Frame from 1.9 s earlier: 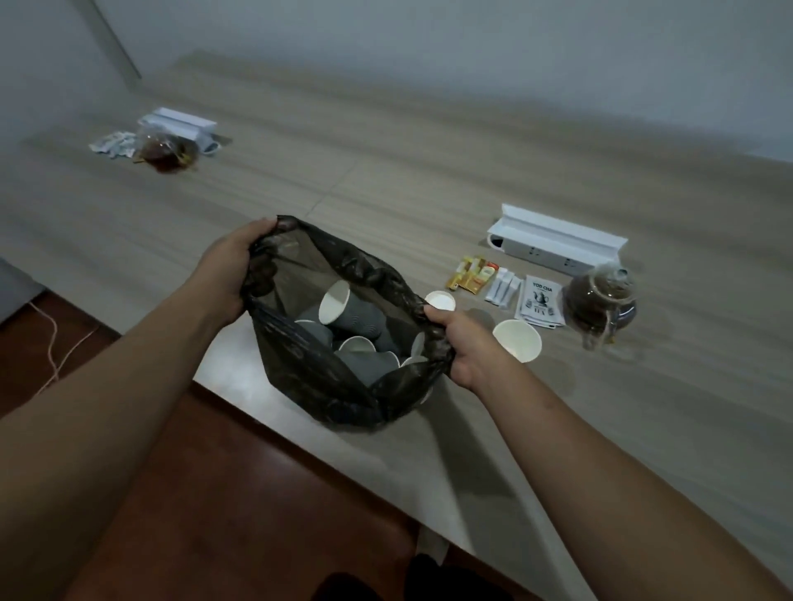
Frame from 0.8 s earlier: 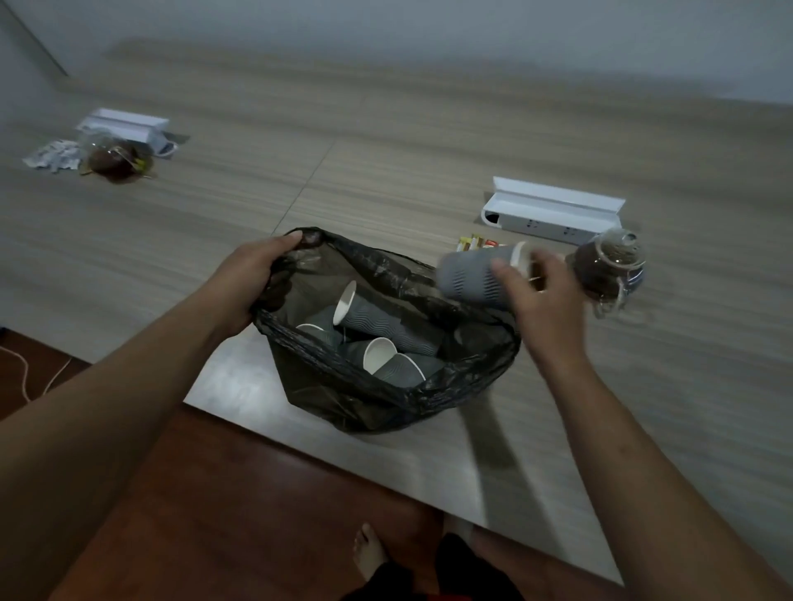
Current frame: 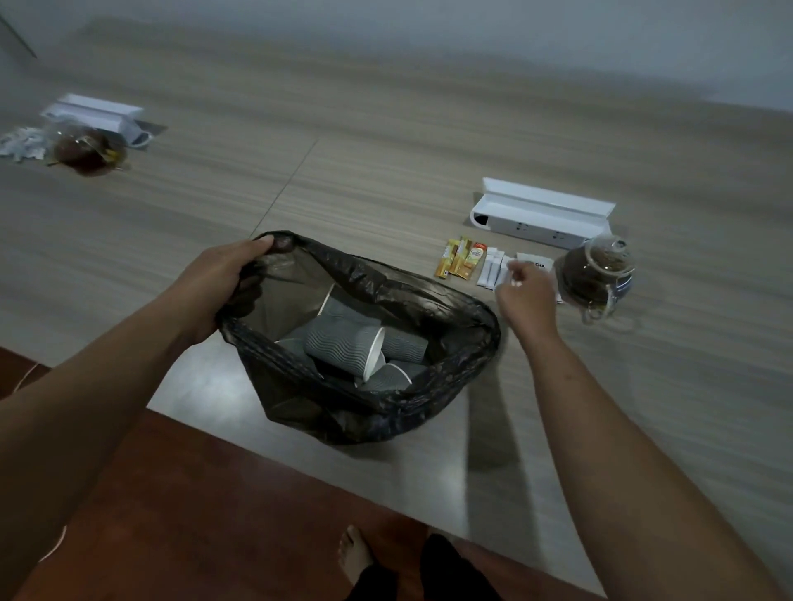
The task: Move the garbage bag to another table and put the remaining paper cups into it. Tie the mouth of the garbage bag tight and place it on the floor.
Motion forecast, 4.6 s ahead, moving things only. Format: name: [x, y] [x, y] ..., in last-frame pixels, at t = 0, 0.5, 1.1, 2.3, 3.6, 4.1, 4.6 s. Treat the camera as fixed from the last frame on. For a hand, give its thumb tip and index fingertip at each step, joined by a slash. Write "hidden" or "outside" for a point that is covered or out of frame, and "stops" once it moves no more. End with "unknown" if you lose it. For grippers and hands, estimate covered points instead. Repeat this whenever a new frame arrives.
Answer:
black garbage bag: [357, 341] [359, 341] [359, 352] [340, 346] [344, 349] [385, 343] [595, 432]
gray ribbed paper cup: [346, 347] [359, 353] hidden [370, 361] [365, 372] [380, 364] [599, 447]
gray ribbed paper cup: hidden [497, 309] [323, 333] [314, 342] [314, 343] [333, 340] [547, 393]
gray ribbed paper cup: hidden hidden hidden hidden [419, 332] [428, 327] [645, 424]
left hand: [270, 237]/[287, 250] [274, 236]/[293, 250] [267, 238]/[269, 265] [256, 245]/[267, 265] [267, 237]/[276, 270] [301, 226]/[310, 251] [528, 257]/[544, 292]
right hand: [503, 286]/[504, 265] [477, 311]/[484, 325] [307, 331]/[334, 301] [437, 305]/[439, 311] [434, 290]/[446, 260] [523, 292]/[514, 297] outside

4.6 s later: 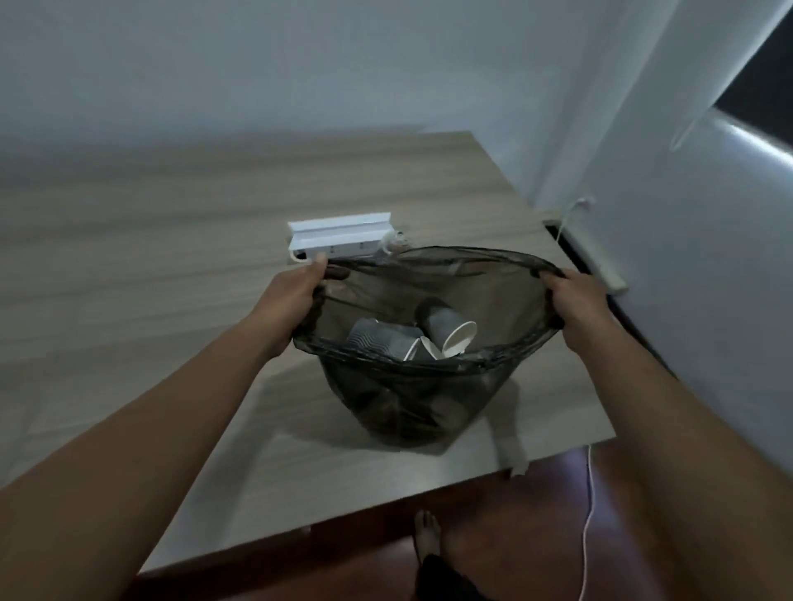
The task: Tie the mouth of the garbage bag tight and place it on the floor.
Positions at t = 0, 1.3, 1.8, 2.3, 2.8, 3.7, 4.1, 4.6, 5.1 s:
black garbage bag: [421, 347] [576, 334] [545, 351] [543, 353] [546, 345] [542, 361] stops
left hand: [323, 250]/[348, 271] [481, 252]/[497, 254] [490, 286]/[510, 279] [457, 271]/[477, 279] [459, 265]/[480, 284] [491, 272]/[509, 293] [509, 297]/[523, 306] [528, 290]/[541, 312] [520, 313]/[521, 306]
right hand: [540, 274]/[532, 271] [703, 271]/[660, 282] [640, 286]/[637, 286] [612, 300]/[611, 304] [641, 278]/[624, 291] [608, 306]/[598, 314] [606, 314]/[590, 315] [577, 308]/[555, 318] [565, 327]/[572, 325]

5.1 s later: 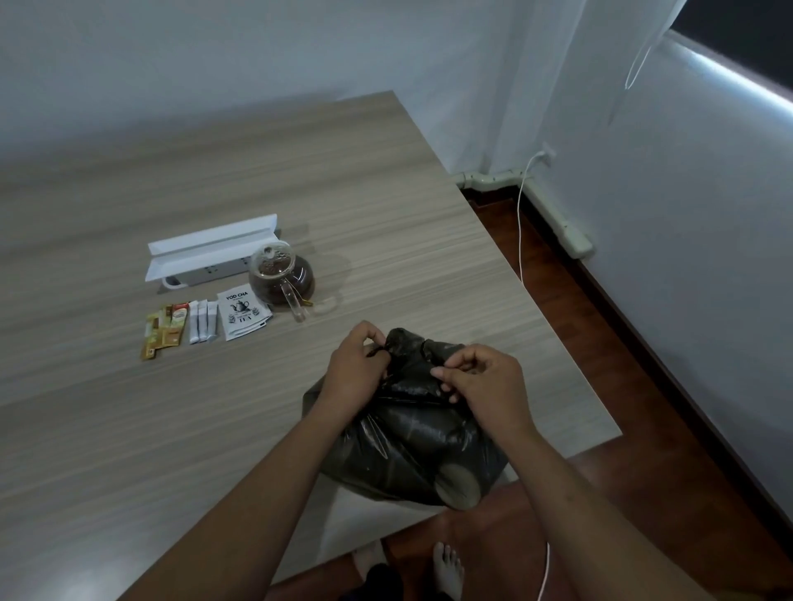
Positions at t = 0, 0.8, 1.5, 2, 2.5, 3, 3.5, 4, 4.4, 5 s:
left hand: [387, 354]/[385, 348] [419, 349]/[416, 369] [397, 335]/[399, 360] [412, 347]/[412, 359] [388, 354]/[414, 360] [436, 388]/[428, 390] [352, 403]/[361, 376] [372, 399]/[361, 416] [414, 360]/[425, 343] [389, 343]/[399, 347]
right hand: [436, 372]/[445, 369] [442, 381]/[461, 363] [429, 353]/[427, 350] [437, 381]/[419, 378] [452, 378]/[441, 383] [447, 366]/[431, 370] [472, 366]/[486, 369] [476, 367]/[478, 376] [468, 378]/[458, 368] [461, 383]/[464, 373]

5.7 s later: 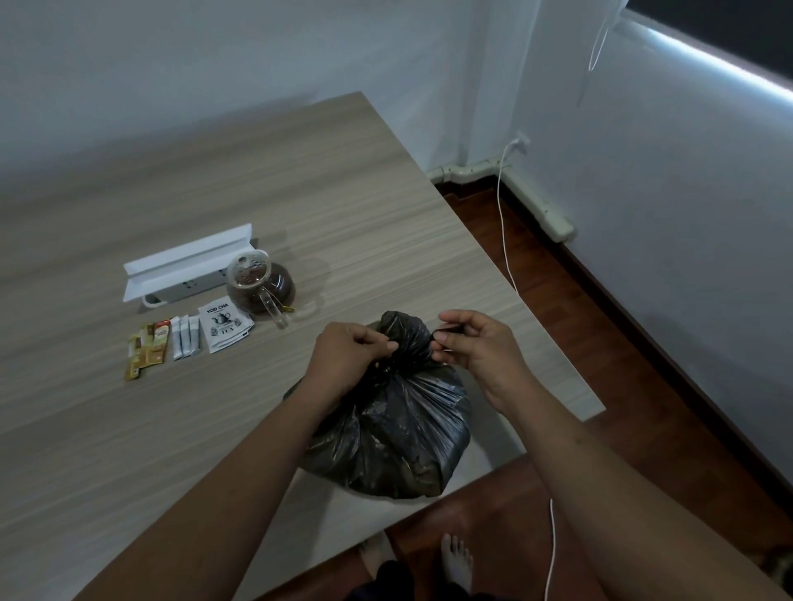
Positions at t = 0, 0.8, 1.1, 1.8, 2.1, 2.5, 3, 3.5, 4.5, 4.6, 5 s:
black garbage bag: [388, 411] [386, 411] [387, 413] [378, 414] [382, 418] [378, 423] [377, 423] [386, 414] [520, 381] [565, 380] [766, 415]
left hand: [397, 343]/[391, 345] [405, 343]/[388, 362] [396, 336]/[387, 349] [381, 358]/[373, 306] [370, 362]/[380, 325] [369, 350]/[378, 349] [382, 370]/[385, 359] [358, 370]/[363, 368] [541, 333]/[548, 339] [580, 334]/[586, 342] outside
right hand: [436, 339]/[439, 320] [429, 323]/[429, 294] [410, 351]/[408, 338] [396, 354]/[380, 352] [394, 363]/[380, 368] [395, 369]/[388, 370] [390, 366]/[375, 367] [417, 345]/[409, 356] [583, 351]/[583, 346] [623, 351]/[623, 347] outside

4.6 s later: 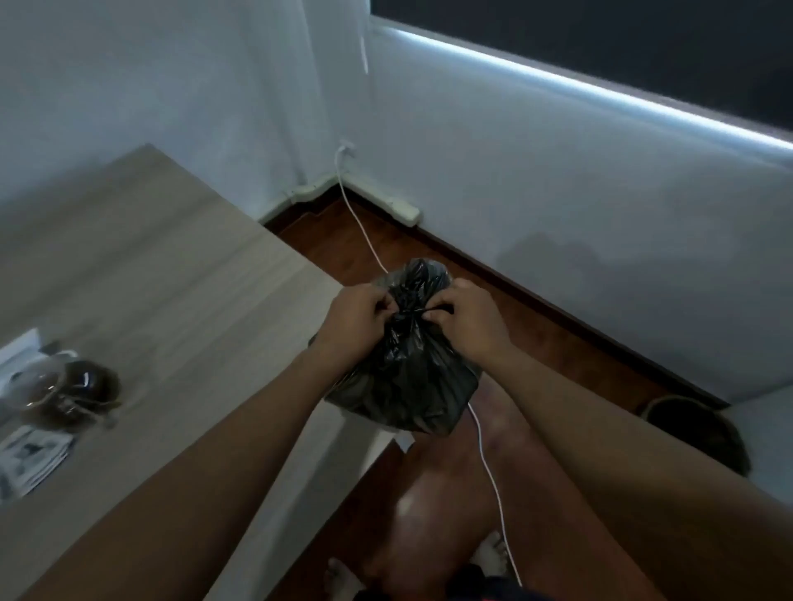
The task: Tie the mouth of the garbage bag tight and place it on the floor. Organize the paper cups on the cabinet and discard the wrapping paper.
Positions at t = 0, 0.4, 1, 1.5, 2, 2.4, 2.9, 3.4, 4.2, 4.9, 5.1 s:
black garbage bag: [406, 354] [564, 316] [631, 334] [582, 377] [575, 390] [572, 403] stops
left hand: [381, 314]/[388, 319] [574, 266]/[582, 269] [649, 310]/[650, 310] [594, 359]/[593, 363] [580, 373]/[581, 376] [640, 332]/[626, 337] outside/[788, 301] outside outside outside outside
right hand: [422, 314]/[423, 311] [607, 273]/[608, 270] [675, 315]/[673, 313] [615, 373]/[610, 368] [612, 385]/[606, 381] [694, 358]/[680, 353] outside outside outside outside outside

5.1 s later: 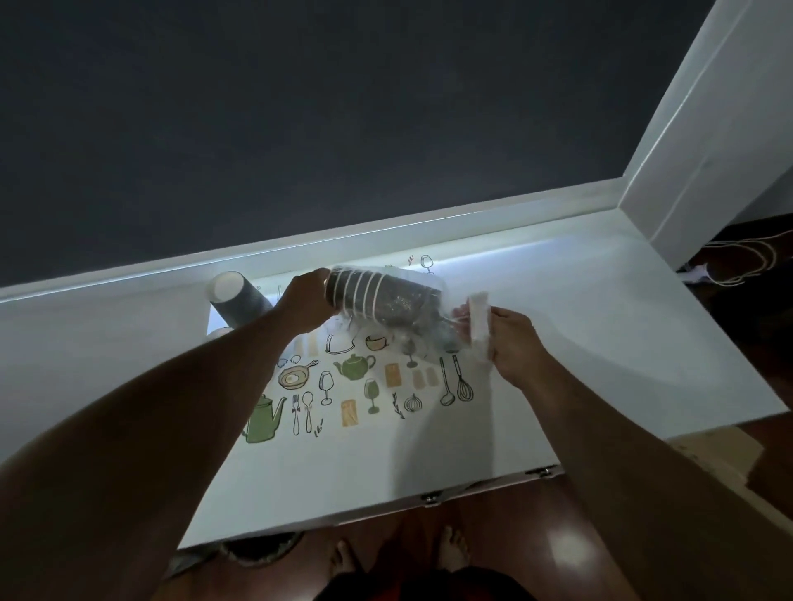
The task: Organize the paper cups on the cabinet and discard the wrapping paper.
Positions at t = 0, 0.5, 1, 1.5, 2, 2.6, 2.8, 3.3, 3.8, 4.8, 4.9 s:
stack of gray paper cups: [384, 297] [392, 300] [429, 298] [485, 300] [604, 310] [494, 304] [468, 295] [342, 236] [207, 243] [212, 287] [212, 287]
clear plastic cup wrapper: [415, 310] [425, 308] [436, 305] [462, 302] [472, 290] [469, 260] stops
upside-down gray paper cup: [219, 336] [219, 336] [219, 336] [219, 336] [219, 336] [219, 336] [219, 336] [219, 336] [219, 336] [235, 364] [240, 368]
left hand: [343, 300]/[334, 284] [348, 313]/[346, 292] [331, 310]/[333, 297] [408, 310]/[410, 289] [401, 283]/[408, 285] [447, 267]/[439, 275] [438, 289]/[427, 298] [305, 282]/[306, 246] [206, 295]/[199, 270] [235, 400]/[231, 362] [242, 403]/[237, 365]
right hand: [465, 322]/[460, 316] [465, 325]/[457, 321] [499, 313]/[482, 306] [522, 304]/[537, 295] [658, 303]/[648, 302] [543, 285]/[531, 286] [508, 277]/[497, 276] [335, 275]/[352, 237] [210, 279]/[217, 222] [251, 388]/[253, 341] [254, 391]/[254, 344]

